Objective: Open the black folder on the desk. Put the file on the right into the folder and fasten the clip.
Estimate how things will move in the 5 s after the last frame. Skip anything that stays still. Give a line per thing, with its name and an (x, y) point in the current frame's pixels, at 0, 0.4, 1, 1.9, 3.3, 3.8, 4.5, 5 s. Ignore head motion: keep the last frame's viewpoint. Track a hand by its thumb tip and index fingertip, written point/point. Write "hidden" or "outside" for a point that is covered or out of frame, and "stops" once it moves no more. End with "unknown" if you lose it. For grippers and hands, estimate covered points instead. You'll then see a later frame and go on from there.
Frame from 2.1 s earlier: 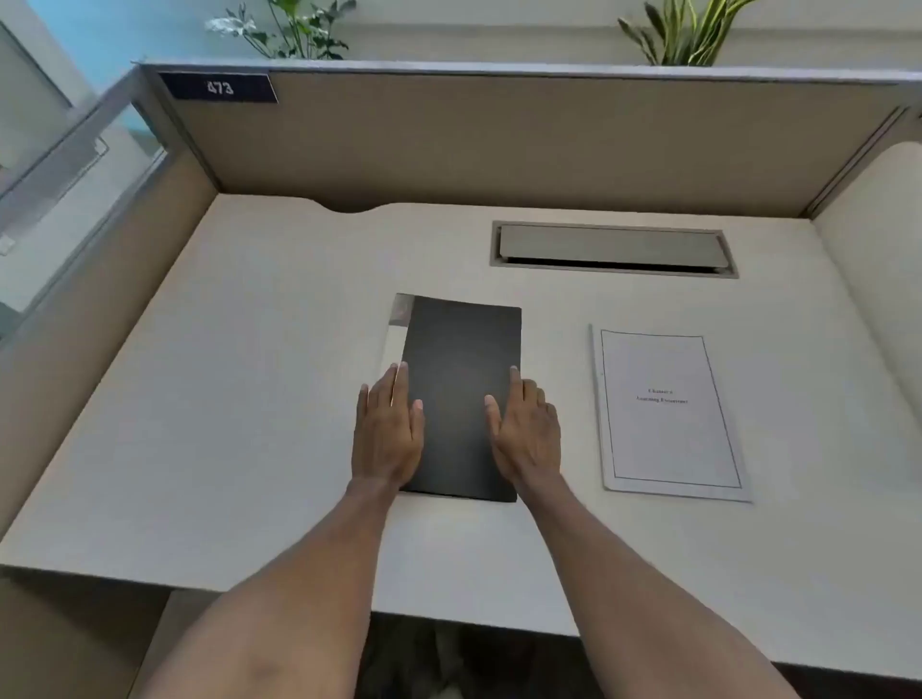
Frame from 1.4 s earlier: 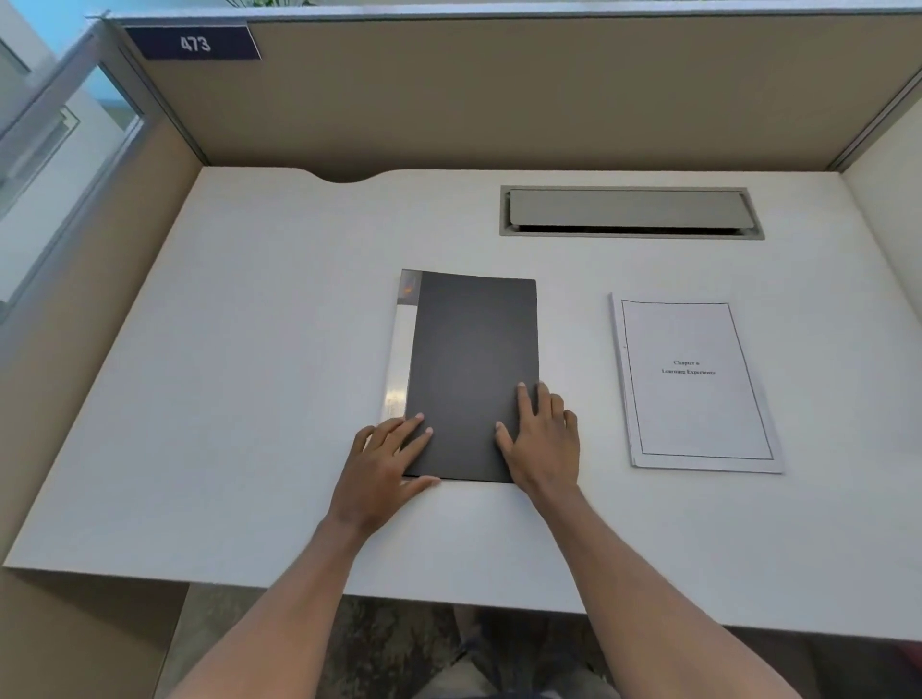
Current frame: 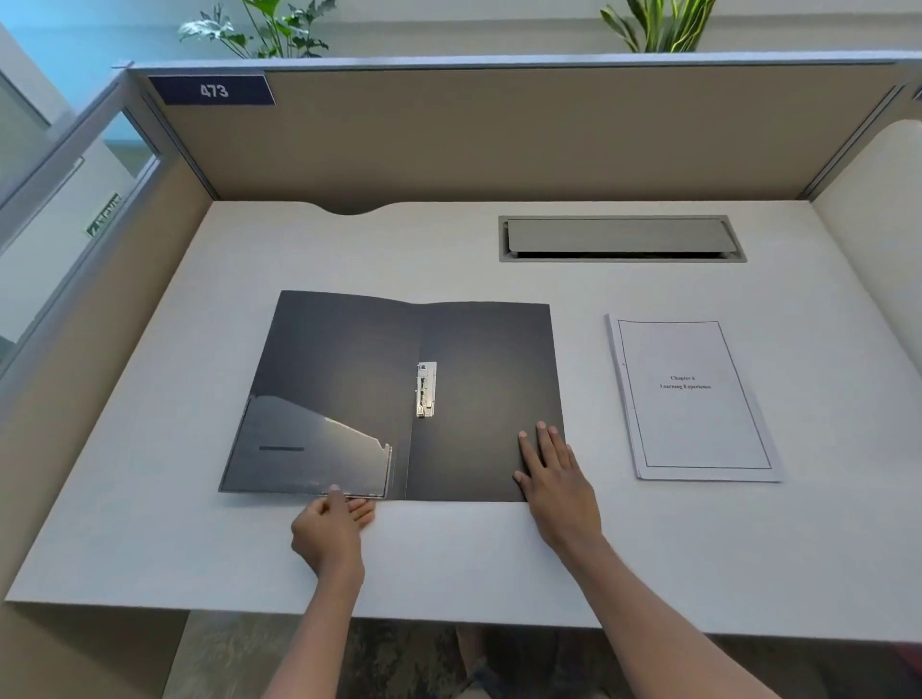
left hand: (336, 490)/(355, 499) (349, 481)/(342, 488) (396, 381)/(374, 350) (401, 400)/(370, 357) (402, 397)/(371, 357) (414, 367)/(400, 337) (657, 413)/(619, 381) (660, 399)/(649, 411)
right hand: (522, 468)/(528, 431) (524, 467)/(530, 430) (443, 404)/(472, 377) (420, 404)/(467, 382) (446, 344)/(420, 337) (475, 356)/(469, 327) (714, 418)/(756, 391) (726, 426)/(754, 398)

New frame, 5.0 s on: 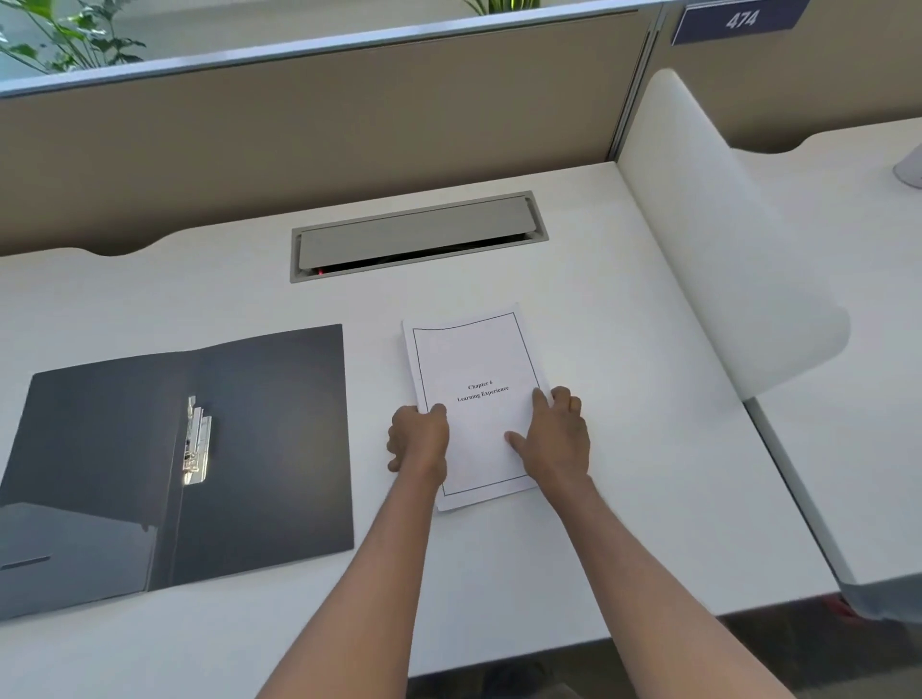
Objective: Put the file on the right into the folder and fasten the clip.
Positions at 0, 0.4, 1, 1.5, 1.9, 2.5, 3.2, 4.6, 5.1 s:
white printed paper stack: (480, 406) (481, 406) (474, 408) (387, 432) (298, 454) (270, 449) (264, 443) (268, 448) (231, 450)
left hand: (437, 416)/(433, 428) (426, 420)/(434, 412) (409, 423)/(404, 413) (320, 442)/(320, 432) (231, 469)/(234, 458) (158, 439)/(156, 426) (162, 450)/(180, 427) (170, 452)/(190, 428) (171, 392)/(191, 373)
right hand: (510, 430)/(540, 393) (512, 428)/(543, 390) (524, 389)/(527, 403) (438, 420)/(436, 428) (350, 446)/(346, 450) (319, 445)/(314, 441) (308, 437)/(310, 431) (331, 428)/(334, 427) (310, 452)/(309, 447)

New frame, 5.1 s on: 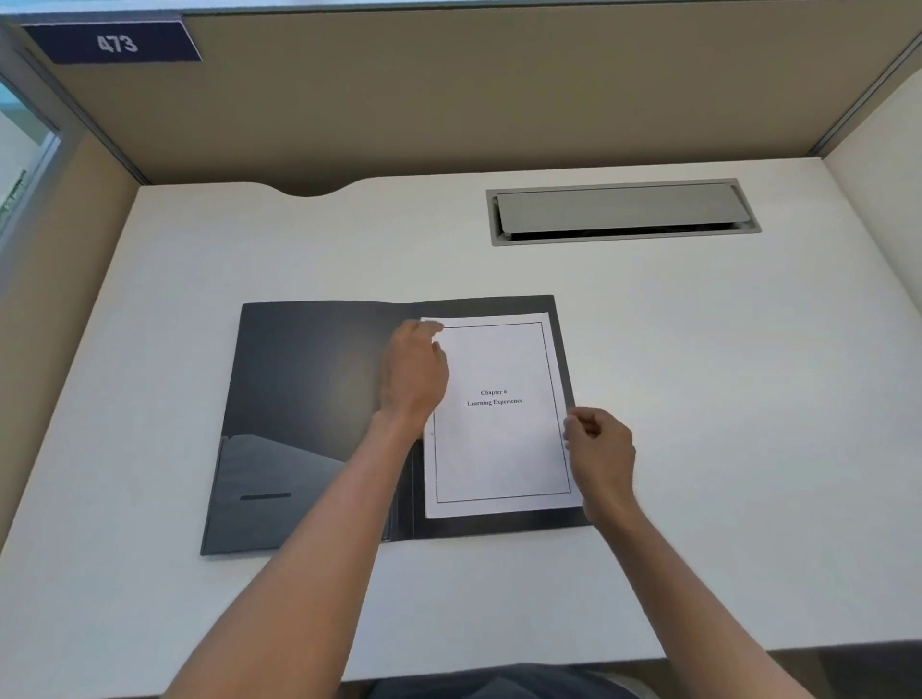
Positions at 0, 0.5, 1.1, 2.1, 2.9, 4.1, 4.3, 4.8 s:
left hand: (427, 346)/(437, 328) (471, 325)/(485, 323) (466, 324)/(484, 319) (411, 326)/(416, 317) (411, 327)/(416, 320) (422, 347)/(420, 375) (426, 384)/(423, 393) (427, 419)/(410, 440)
right hand: (576, 424)/(568, 419) (518, 532)/(509, 525) (513, 528)/(503, 518) (559, 386)/(556, 383) (508, 400)/(517, 353) (470, 436)/(463, 391) stops

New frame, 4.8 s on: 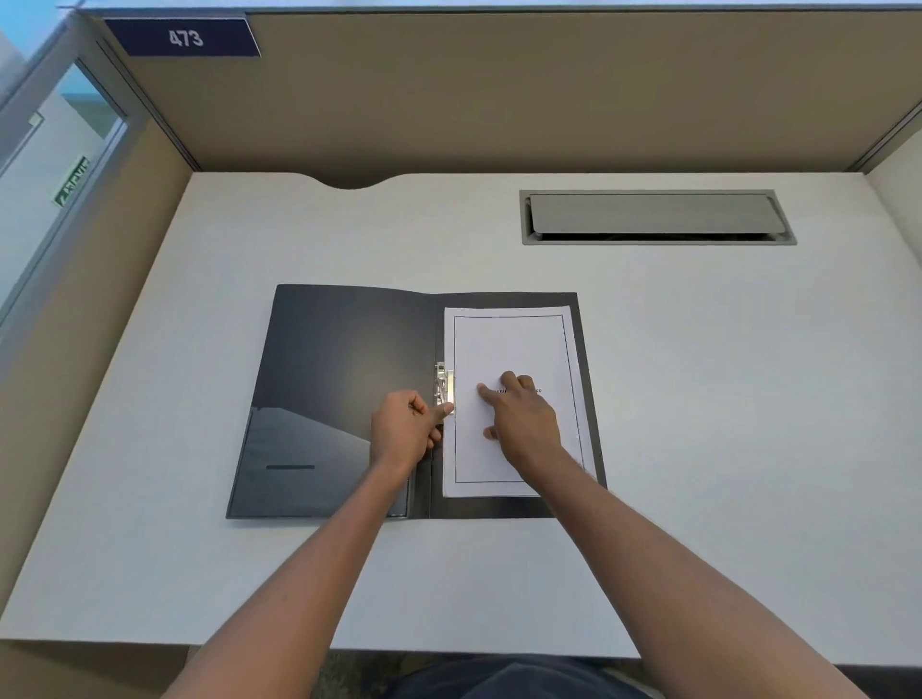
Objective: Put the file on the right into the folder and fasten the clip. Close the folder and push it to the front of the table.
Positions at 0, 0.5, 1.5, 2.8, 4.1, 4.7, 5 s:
black clip folder: (424, 402) (424, 402) (424, 402) (424, 402) (521, 400) stops
left hand: (448, 404)/(431, 423) (446, 417)/(424, 434) (447, 437)/(442, 442) (278, 388)/(252, 392) (528, 369)/(541, 349) (547, 431)/(548, 387) (538, 424)/(533, 383)
right hand: (488, 427)/(485, 383) (488, 426)/(486, 382) (557, 410)/(579, 383) (470, 486)/(469, 450) (558, 391)/(576, 349) (573, 432)/(595, 394) (569, 440)/(587, 405)

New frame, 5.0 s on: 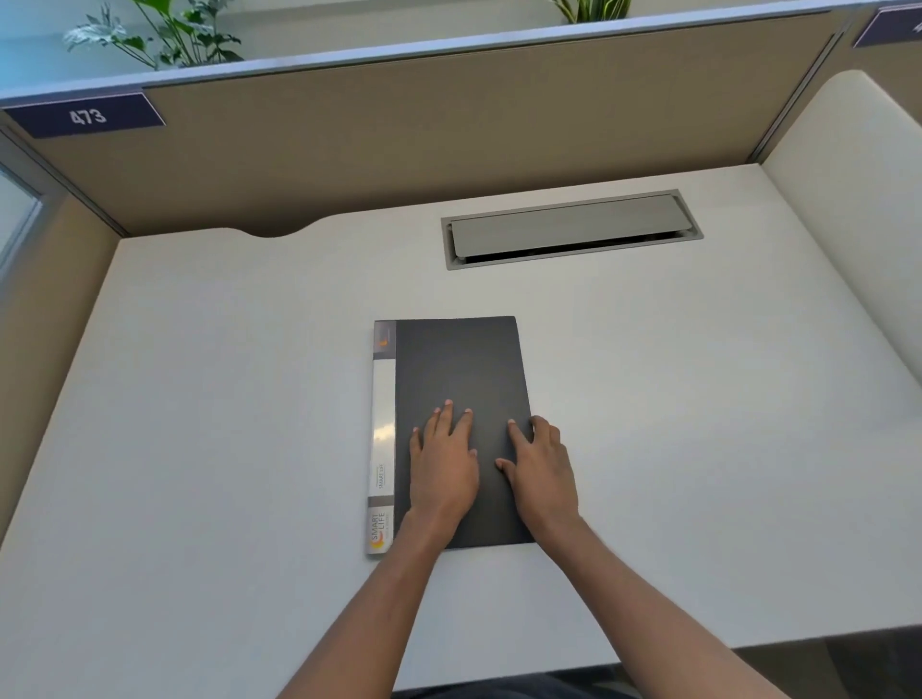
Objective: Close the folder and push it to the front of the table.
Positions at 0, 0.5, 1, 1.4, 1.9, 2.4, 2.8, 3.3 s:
black clip folder: (452, 429) (451, 429) (453, 423) (472, 422) (419, 389) (374, 315) (366, 290) (359, 288)
left hand: (469, 446)/(462, 405) (398, 436)/(365, 407) (395, 420)/(376, 405) (403, 420)/(390, 402) (351, 386)/(345, 375) (315, 309)/(314, 311) (314, 282)/(306, 289) (298, 286)/(287, 294)
right hand: (501, 457)/(516, 420) (500, 454)/(514, 420) (503, 456)/(516, 421) (515, 423)/(544, 394) (457, 392)/(488, 357) (406, 310)/(432, 289) (396, 288)/(425, 272) (393, 283)/(417, 269)

